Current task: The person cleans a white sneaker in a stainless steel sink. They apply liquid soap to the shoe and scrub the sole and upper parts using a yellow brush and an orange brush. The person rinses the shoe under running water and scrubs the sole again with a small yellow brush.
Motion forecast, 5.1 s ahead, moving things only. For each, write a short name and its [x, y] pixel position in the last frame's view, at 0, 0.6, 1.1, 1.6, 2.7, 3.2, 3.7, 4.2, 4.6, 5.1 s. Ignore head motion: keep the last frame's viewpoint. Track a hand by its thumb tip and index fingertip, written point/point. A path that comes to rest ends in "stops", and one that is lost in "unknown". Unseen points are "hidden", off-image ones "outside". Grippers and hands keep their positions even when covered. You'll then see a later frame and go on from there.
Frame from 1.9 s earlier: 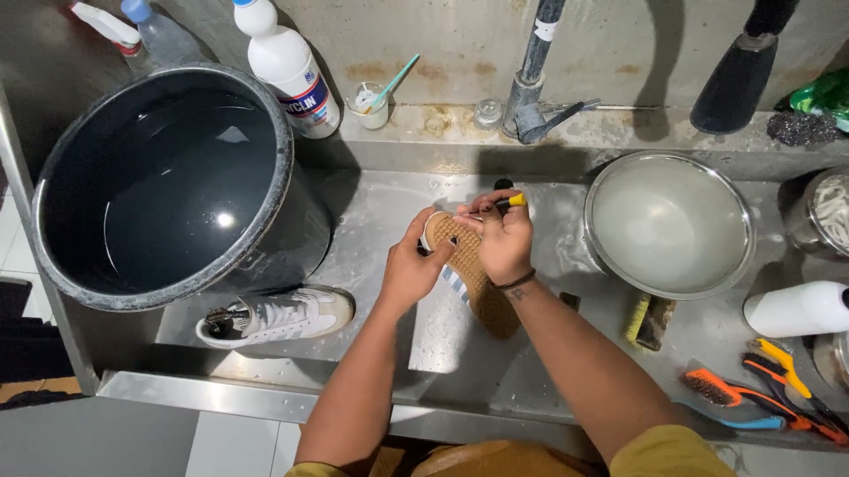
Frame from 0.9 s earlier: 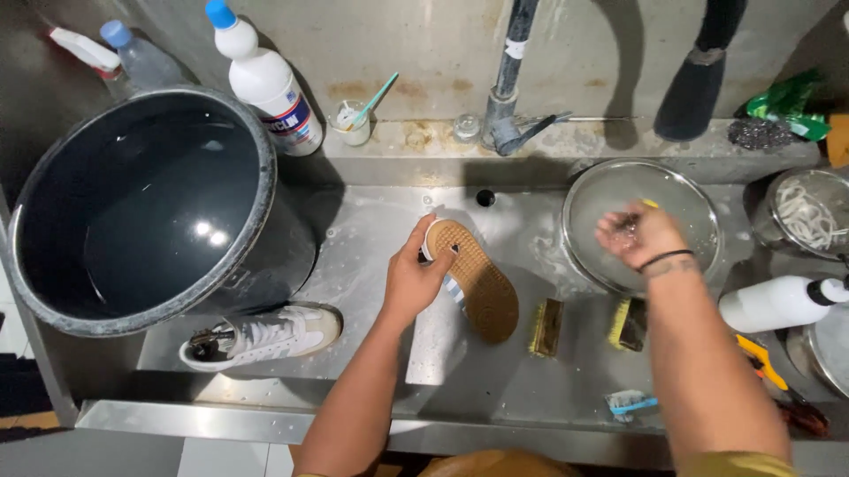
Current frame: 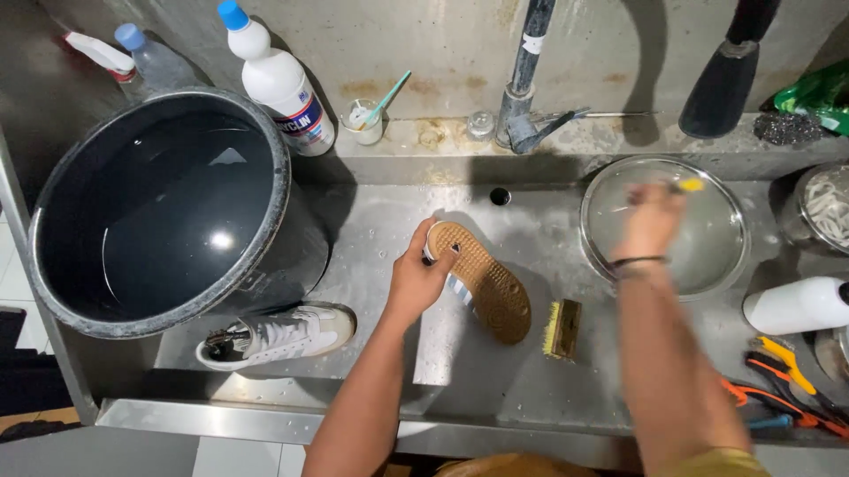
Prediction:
white sneaker with blue stripes and gum sole: [478, 281] [476, 281] [481, 278] [479, 276] [483, 282] [486, 281] [492, 265] [483, 270] stops
small black and yellow screwdriver: [674, 188] [502, 151] [557, 190] [498, 235] [506, 219] [534, 208] [555, 184] [641, 200] [582, 174] [591, 116]
left hand: [456, 255]/[433, 220] [447, 251]/[434, 219] [459, 252]/[447, 217] [460, 252]/[449, 219] [463, 255]/[451, 221] [464, 256]/[450, 222] [472, 241]/[457, 205] [448, 247]/[442, 217] [437, 243]/[436, 220] [453, 279]/[438, 215]
right hand: [655, 190]/[645, 192] [497, 159]/[502, 152] [538, 192]/[537, 197] [475, 230]/[483, 236] [481, 216]/[486, 225] [517, 215]/[514, 220] [563, 186]/[553, 197] [622, 204]/[609, 209] [561, 180]/[566, 187] [566, 227]/[570, 237]

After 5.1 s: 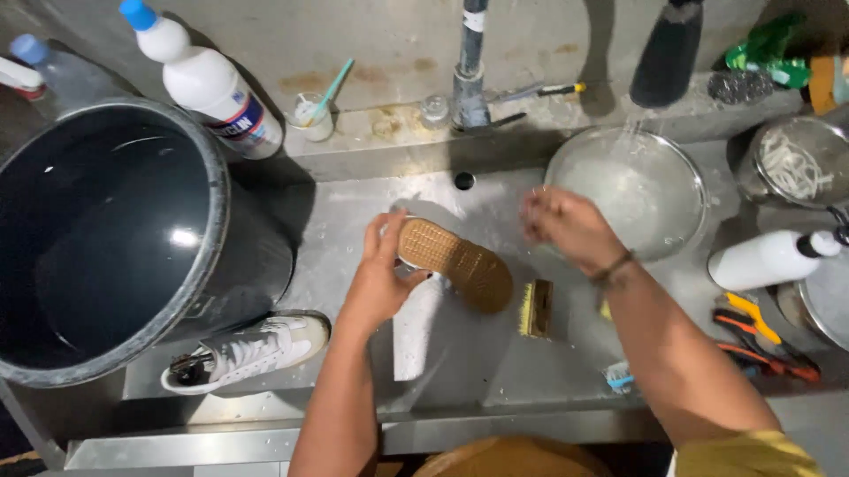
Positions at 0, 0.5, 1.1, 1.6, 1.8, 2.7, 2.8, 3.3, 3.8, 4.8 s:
white sneaker with blue stripes and gum sole: [454, 264] [444, 277] [439, 289] [447, 267] [439, 271] [436, 274] [440, 281] [468, 265] [434, 272] [411, 290]
white pump bottle with black top: [765, 260] [765, 260] [776, 260] [579, 310] [516, 322] [503, 315] [550, 310] [585, 322] [769, 261] [737, 262]
left hand: [425, 276]/[402, 211] [417, 289]/[400, 235] [378, 263]/[375, 266] [410, 286]/[394, 237] [430, 294]/[406, 245] [368, 258]/[371, 256] [365, 259]/[372, 259] [389, 266]/[406, 261] [363, 268]/[371, 270] [344, 300]/[338, 304]
right hand: [534, 209]/[539, 219] [818, 238]/[833, 240] [800, 251]/outside [577, 282]/[596, 242] [494, 310]/[490, 270] [489, 284]/[496, 242] [547, 278]/[568, 231] [570, 291]/[576, 250] [791, 241]/outside [639, 298]/[632, 300]

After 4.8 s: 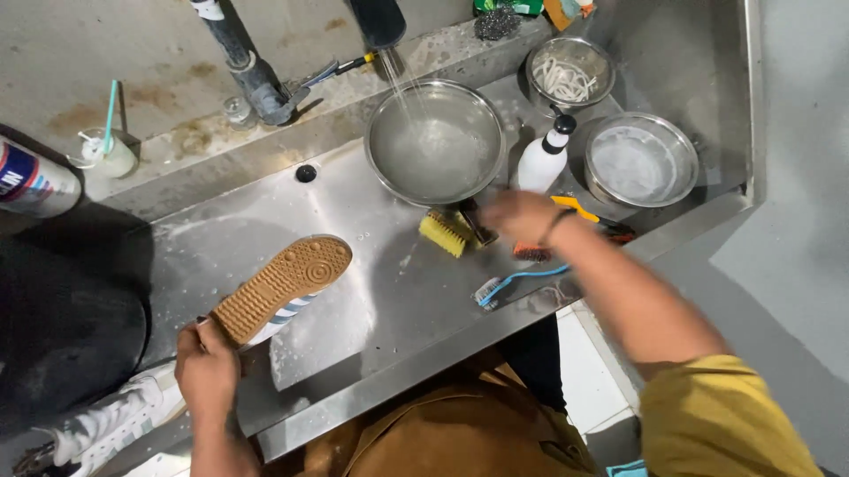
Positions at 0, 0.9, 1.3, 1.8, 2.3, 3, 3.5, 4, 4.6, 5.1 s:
orange brush with black grip: [544, 250] [429, 143] [318, 242] [302, 235] [278, 265] [326, 251] [316, 242] [308, 246] [296, 274] [268, 248]
left hand: [204, 321]/[206, 330] [268, 336]/[219, 316] [290, 330]/[238, 329] [304, 331]/[250, 323] [307, 332]/[251, 322] [303, 325]/[250, 322] [302, 325]/[247, 318] [307, 322]/[250, 314] [305, 324]/[248, 319] [292, 329]/[235, 309]
right hand: [488, 222]/[487, 226] [435, 144]/[436, 141] [322, 239]/[341, 242] [315, 233]/[336, 239] [297, 271]/[319, 271] [337, 253]/[356, 260] [330, 241]/[348, 247] [324, 244]/[348, 247] [308, 279]/[338, 276] [286, 250]/[307, 254]

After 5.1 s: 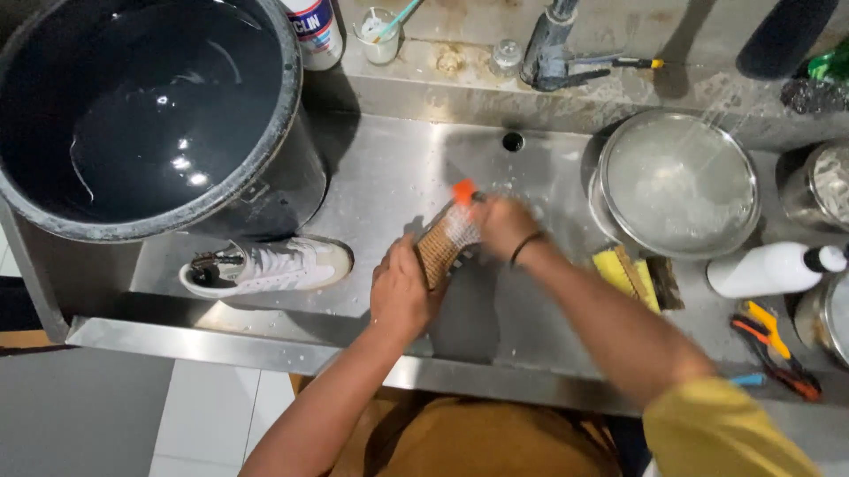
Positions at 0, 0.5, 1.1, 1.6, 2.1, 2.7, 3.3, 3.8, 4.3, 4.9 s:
white sneaker with blue stripes and gum sole: [444, 241] [448, 238] [445, 243] [466, 238] [447, 225] [434, 214] [427, 254] [431, 250] [433, 250] [424, 253]
orange brush with black grip: [479, 201] [487, 214] [485, 223] [532, 226] [673, 183] [661, 175] [460, 225] [479, 197] [498, 195] [482, 214]
left hand: [446, 279]/[411, 234] [450, 274]/[421, 250] [452, 276]/[422, 255] [429, 254]/[418, 203] [502, 293]/[439, 232] [453, 276]/[416, 219] [392, 296]/[407, 251] [387, 305]/[405, 257] [389, 307]/[408, 257] [383, 316]/[400, 253]
right hand: [474, 207]/[482, 219] [479, 217]/[500, 228] [479, 231]/[494, 241] [528, 219]/[531, 234] [665, 182]/[679, 194] [666, 154]/[658, 192] [488, 186]/[498, 199] [475, 189]/[489, 198] [506, 192]/[511, 189] [485, 214]/[495, 220]

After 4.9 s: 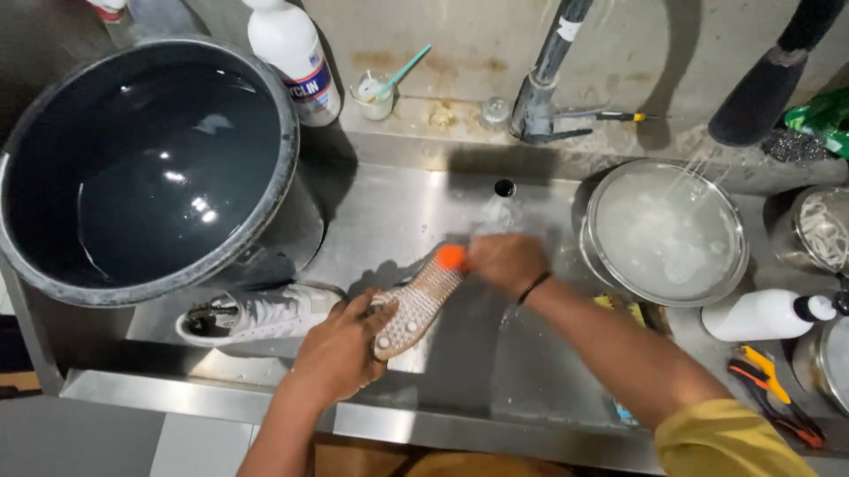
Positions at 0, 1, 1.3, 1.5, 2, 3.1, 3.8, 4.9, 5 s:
white sneaker with blue stripes and gum sole: [417, 303] [433, 295] [452, 265] [418, 253] [420, 264] [435, 252] [426, 285] [439, 272] [444, 281]
orange brush with black grip: [475, 258] [651, 246] [505, 267] [457, 268] [494, 299] [501, 324] [620, 265] [485, 305] [504, 313]
left hand: [376, 369]/[393, 304] [426, 329]/[383, 265] [402, 247]/[405, 215] [372, 228]/[392, 207] [353, 229]/[379, 214] [370, 218]/[399, 203] [348, 243]/[386, 229] [390, 228]/[419, 227] [392, 230]/[426, 228]
right hand: [478, 259]/[488, 265] [650, 231]/[667, 263] [509, 268]/[521, 281] [452, 275]/[474, 281] [480, 303]/[496, 302] [497, 328]/[510, 332] [616, 271]/[630, 277] [476, 311]/[496, 313] [502, 322]/[523, 327]

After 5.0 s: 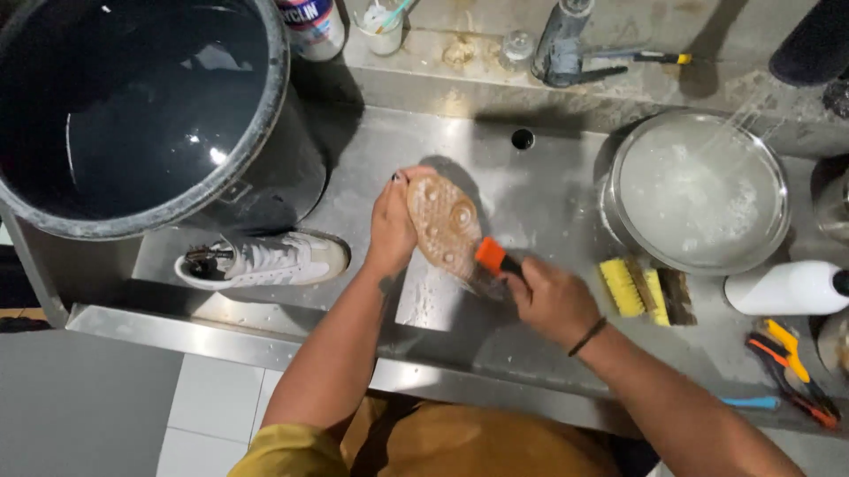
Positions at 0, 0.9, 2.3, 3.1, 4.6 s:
white sneaker with blue stripes and gum sole: [448, 232] [443, 229] [463, 237] [456, 254] [433, 262]
orange brush with black grip: [511, 269] [478, 226] [675, 212] [525, 246] [513, 250]
left hand: [394, 174]/[431, 173] [388, 171]/[426, 170] [446, 220]/[435, 178] [458, 281]/[453, 230] [383, 318]/[357, 307]
right hand: [508, 278]/[530, 285] [471, 233]/[499, 250] [666, 210]/[687, 229] [536, 223]/[555, 267] [522, 234]/[527, 259]

